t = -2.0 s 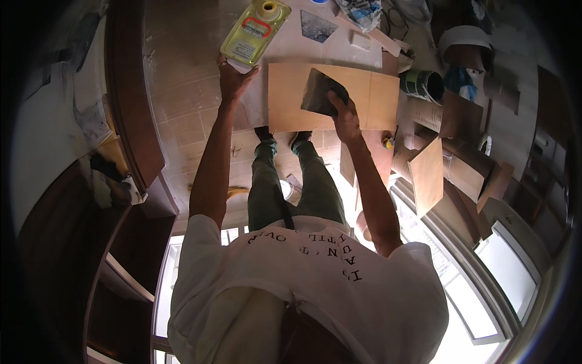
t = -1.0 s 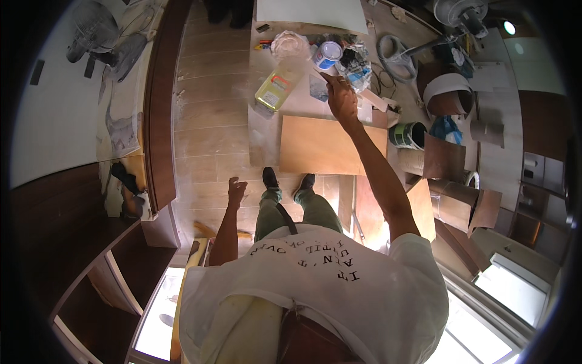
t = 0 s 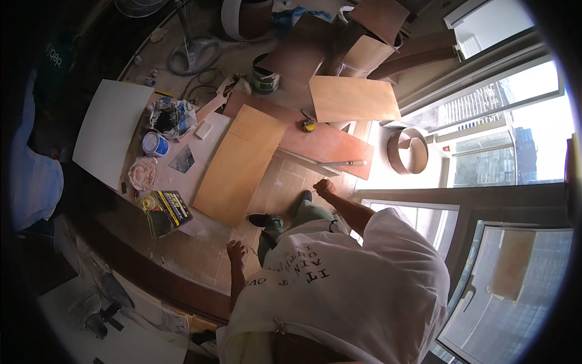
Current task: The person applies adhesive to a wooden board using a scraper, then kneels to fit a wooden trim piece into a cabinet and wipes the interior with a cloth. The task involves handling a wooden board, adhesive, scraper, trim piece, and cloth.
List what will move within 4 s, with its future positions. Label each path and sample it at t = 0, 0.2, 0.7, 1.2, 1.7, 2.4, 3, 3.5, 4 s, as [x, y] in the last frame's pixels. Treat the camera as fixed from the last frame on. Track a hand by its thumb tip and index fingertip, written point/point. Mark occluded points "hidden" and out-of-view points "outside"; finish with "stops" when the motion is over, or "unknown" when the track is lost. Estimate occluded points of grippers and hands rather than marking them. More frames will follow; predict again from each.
left hand: [239, 241]/[234, 240] [237, 229]/[232, 228] [270, 200]/[268, 201] [324, 151]/[318, 148] [315, 167]/[309, 165] [358, 157]/[350, 156] [359, 158]/[351, 158] [392, 144]/[384, 145] [377, 144]/[368, 146]
right hand: [312, 187]/[314, 188] [325, 187]/[327, 192] [356, 197]/[352, 200] [358, 223]/[352, 226] [388, 170]/[383, 175] [390, 153]/[391, 153] [398, 157]/[398, 155] [391, 109]/[390, 108] [392, 116]/[390, 114]

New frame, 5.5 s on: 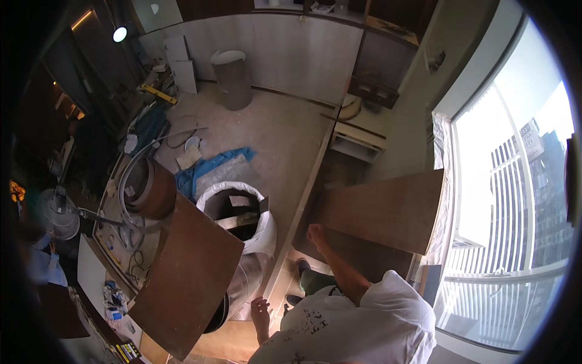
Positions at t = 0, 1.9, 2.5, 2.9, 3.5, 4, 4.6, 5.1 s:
long brown wood trim strip: [355, 126] [355, 126] [355, 126] [355, 126] [356, 125] [342, 39] [313, 1] outside
left hand: [263, 301]/[261, 297] [285, 166]/[285, 166] [273, 116]/[272, 116] [281, 113]/[277, 116] [280, 120]/[278, 124] [327, 55]/[332, 63] [340, 22]/[342, 24] [357, 12]/[359, 11]
right hand: [309, 227]/[309, 226] [446, 148]/[453, 151] [400, 129]/[405, 126] [334, 132]/[336, 132] [338, 127]/[339, 124] [354, 40]/[356, 41] [349, 44]/[350, 44] [362, 28]/[363, 29]

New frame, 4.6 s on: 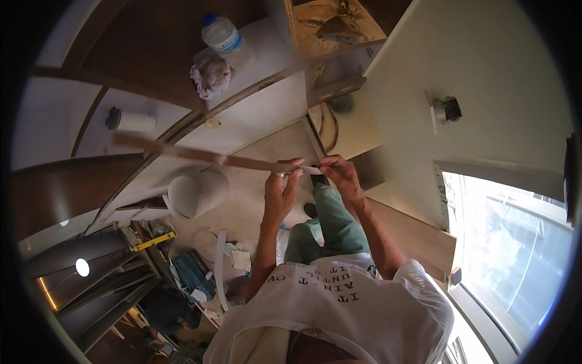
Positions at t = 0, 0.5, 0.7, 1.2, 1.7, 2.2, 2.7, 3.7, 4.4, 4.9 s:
long brown wood trim strip: [216, 158] [228, 56] [273, 55] [300, 48] [296, 48] [294, 45] [294, 36] [288, 30] stops
left hand: [299, 170]/[299, 160] [285, 92]/[284, 84] [290, 74]/[288, 66] [304, 56]/[308, 40] [301, 48]/[306, 33] [300, 45]/[304, 32] [298, 43]/[299, 32] [295, 41]/[293, 27] stops
right hand: [324, 168]/[321, 159] [302, 94]/[300, 89] [316, 70]/[314, 66] [309, 56]/[307, 51] [304, 59]/[303, 54] [303, 57]/[302, 52] [302, 59]/[305, 57] [293, 60]/[302, 56] [298, 60]/[304, 55] [301, 58]/[304, 56]

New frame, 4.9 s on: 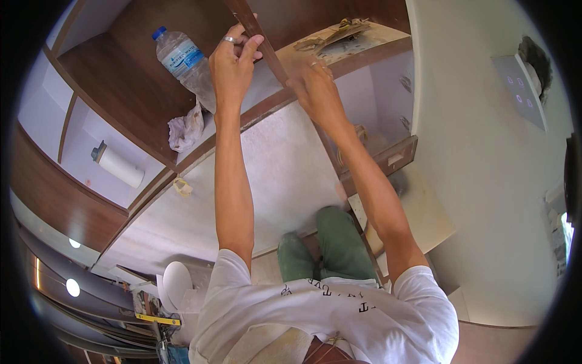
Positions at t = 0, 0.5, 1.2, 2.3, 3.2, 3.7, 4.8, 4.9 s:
long brown wood trim strip: [252, 29] [241, 14] [238, 11] [237, 9] [241, 18] [237, 13] outside outside
left hand: [261, 37]/[253, 21] [258, 38]/[248, 20] [258, 37]/[247, 20] [257, 38]/[239, 21] [257, 38]/[239, 18] [256, 39]/[238, 18] [248, 34]/[230, 19] [241, 27]/[229, 16]
right hand: [292, 82]/[296, 77] [289, 76]/[292, 73] [281, 67]/[283, 64] [282, 64]/[281, 58] [297, 72]/[292, 68] [295, 85]/[295, 77] [275, 52]/[275, 44] [272, 48]/[272, 40]

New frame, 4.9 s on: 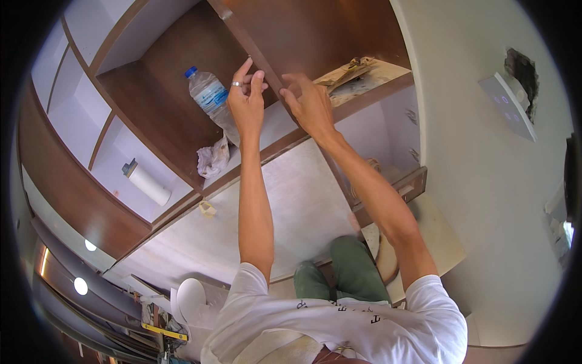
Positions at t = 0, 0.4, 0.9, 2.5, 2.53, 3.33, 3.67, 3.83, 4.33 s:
left hand: [262, 73]/[251, 62] [258, 66]/[251, 60] [253, 55]/[252, 57] [237, 79]/[236, 74] [238, 80]/[236, 75] [248, 46]/[244, 44] [248, 46]/[244, 44] [248, 46]/[243, 44] [242, 43]/[238, 42]
right hand: [288, 92]/[288, 85] [287, 90]/[285, 81] [285, 88]/[285, 80] [288, 88]/[287, 78] [289, 88]/[289, 78] [281, 78]/[281, 71] [277, 79]/[281, 71] [272, 81]/[280, 72] [269, 81]/[280, 70]

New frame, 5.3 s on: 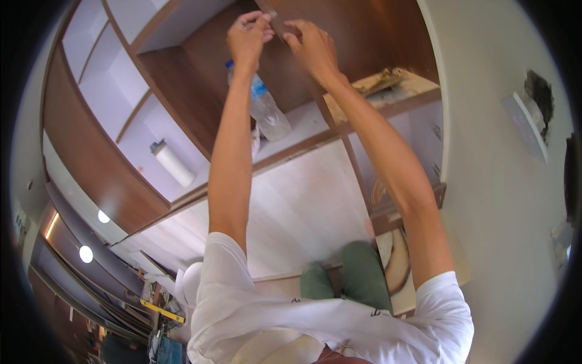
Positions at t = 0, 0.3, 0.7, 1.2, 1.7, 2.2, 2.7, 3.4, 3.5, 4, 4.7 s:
long brown wood trim strip: [291, 44] [282, 39] [284, 39] [286, 38] [283, 34] [282, 36] [280, 29] [286, 30] [287, 30] [285, 30] [289, 42]
left hand: [267, 16]/[263, 16] [266, 15]/[262, 15] [264, 13]/[263, 13] [261, 2]/[257, 6] outside outside outside outside outside outside [251, 5]/outside
right hand: [289, 36]/[290, 28] [283, 35]/[285, 27] [280, 23]/[283, 20] [276, 15]/[282, 17] outside outside outside outside outside outside [280, 32]/[286, 24]

